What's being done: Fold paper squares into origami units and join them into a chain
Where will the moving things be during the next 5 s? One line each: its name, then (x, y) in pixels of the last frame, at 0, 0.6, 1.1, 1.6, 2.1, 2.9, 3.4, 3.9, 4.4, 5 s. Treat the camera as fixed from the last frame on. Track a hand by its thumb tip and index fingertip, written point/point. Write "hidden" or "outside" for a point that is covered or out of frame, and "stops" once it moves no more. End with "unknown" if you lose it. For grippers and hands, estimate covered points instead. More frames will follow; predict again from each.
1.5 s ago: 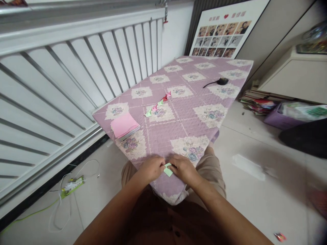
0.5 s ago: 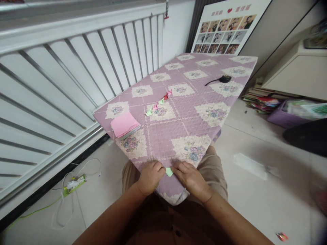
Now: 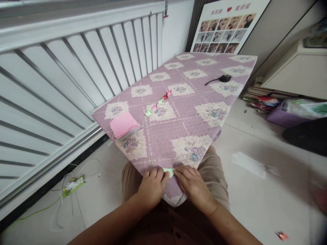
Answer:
light green folded origami paper: (169, 172) (167, 171) (167, 171) (167, 170) (166, 169) (168, 172) (167, 179) (169, 181) stops
left hand: (163, 181)/(168, 173) (160, 178)/(165, 170) (162, 168)/(163, 169) (161, 166)/(163, 168) (163, 167)/(163, 167) (165, 172)/(165, 171) (163, 177)/(167, 171) (165, 178)/(167, 174) (166, 181)/(167, 175) (163, 177)/(167, 174)
right hand: (178, 177)/(172, 171) (172, 180)/(166, 170) (173, 179)/(168, 170) (171, 179)/(167, 169) (171, 173)/(168, 169) (170, 170)/(169, 172) (169, 175)/(168, 176) (170, 174)/(169, 179) (171, 174)/(169, 178) (168, 180)/(169, 180)

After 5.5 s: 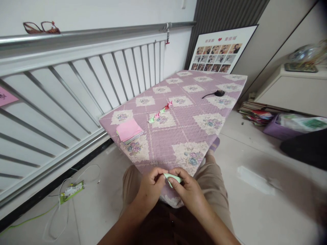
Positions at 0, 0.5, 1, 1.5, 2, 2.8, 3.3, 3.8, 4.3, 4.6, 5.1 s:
left hand: (164, 176)/(168, 174) (165, 177)/(168, 177) (166, 178)/(168, 175) (164, 176)/(166, 179) (167, 176)/(167, 179) (166, 176)/(166, 180) (166, 177)/(167, 180) (169, 178)/(170, 181) (166, 176)/(170, 176) (165, 174)/(170, 172) (164, 172)/(167, 171)
right hand: (170, 177)/(169, 175) (170, 177)/(170, 179) (171, 176)/(172, 182) (173, 177)/(173, 181) (172, 178)/(172, 182) (174, 178)/(173, 178) (174, 176)/(175, 182) (174, 176)/(174, 181) (175, 174)/(174, 180) (175, 172)/(176, 179) (172, 180)/(170, 176)

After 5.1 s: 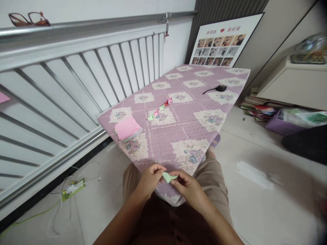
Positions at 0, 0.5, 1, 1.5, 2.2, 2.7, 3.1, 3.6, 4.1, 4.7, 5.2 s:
light green folded origami paper: (168, 177) (170, 175) (169, 176) (170, 177) (170, 179) (169, 175) (171, 182) (171, 184) (172, 184) (170, 183) (172, 187)
left hand: (163, 171)/(166, 170) (166, 173)/(168, 173) (166, 173)/(167, 173) (166, 172)/(168, 172) (164, 177)/(169, 174) (169, 179)/(170, 179) (169, 178)/(171, 181) (168, 180)/(170, 182) (168, 182)/(170, 175) (167, 182)/(168, 170) (167, 192)/(173, 183)
right hand: (171, 180)/(169, 175) (173, 175)/(171, 177) (173, 176)/(175, 177) (174, 177)/(175, 179) (175, 175)/(174, 176) (173, 177)/(174, 180) (171, 179)/(173, 184) (171, 179)/(173, 185) (172, 179)/(173, 182) (175, 185)/(172, 186) (175, 190)/(174, 192)

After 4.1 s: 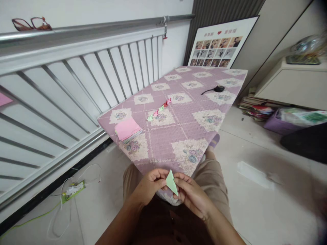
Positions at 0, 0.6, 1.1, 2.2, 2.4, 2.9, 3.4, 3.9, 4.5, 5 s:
light green folded origami paper: (171, 182) (170, 182) (171, 186) (172, 182) (171, 179) (171, 176) (169, 171) stops
left hand: (168, 181)/(170, 175) (167, 181)/(168, 170) (167, 190)/(173, 181) (171, 181)/(169, 179) (172, 183)/(169, 187) (170, 180)/(171, 183) (167, 169)/(169, 170) (164, 169)/(165, 169) (164, 169)/(165, 171) (163, 172)/(162, 175)
right hand: (172, 177)/(172, 181) (175, 183)/(172, 184) (174, 189)/(173, 191) (172, 177)/(172, 180) (174, 174)/(174, 178) (173, 171)/(173, 172) (175, 171)/(171, 168) (172, 170)/(170, 169) (171, 169)/(171, 171) (172, 175)/(169, 173)

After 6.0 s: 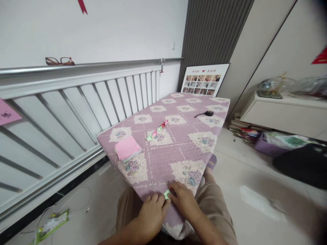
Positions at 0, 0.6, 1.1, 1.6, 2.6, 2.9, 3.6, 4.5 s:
light green folded origami paper: (167, 195) (169, 195) (169, 196) (171, 193) (169, 190) (169, 190) (169, 188) (171, 194)
left hand: (164, 210)/(169, 201) (167, 199)/(167, 193) (165, 198)/(167, 198) (167, 194)/(170, 194) (167, 192)/(166, 195) (167, 190)/(164, 194) (167, 188)/(164, 190) (167, 194)/(168, 195)
right hand: (172, 193)/(170, 190) (176, 197)/(171, 194) (175, 197)/(173, 198) (173, 189)/(174, 193) (172, 191)/(174, 194) (171, 188)/(174, 192) (171, 184)/(175, 191) (174, 193)/(173, 192)

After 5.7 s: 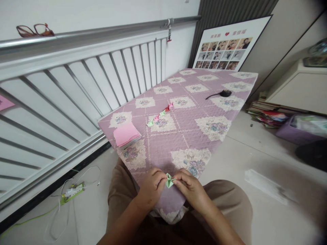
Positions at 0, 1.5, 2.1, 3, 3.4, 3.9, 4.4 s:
light green folded origami paper: (169, 180) (169, 178) (169, 177) (172, 174) (173, 143) (176, 127) (176, 129)
left hand: (165, 178)/(168, 180) (161, 180)/(165, 176) (163, 178)/(166, 179) (163, 176)/(166, 178) (167, 146)/(169, 148) (171, 131)/(172, 131) (171, 132)/(173, 132)
right hand: (174, 179)/(174, 184) (176, 177)/(174, 178) (174, 175)/(174, 173) (190, 157)/(188, 157) (190, 140)/(189, 140) (187, 128)/(186, 125) (182, 124)/(181, 123)

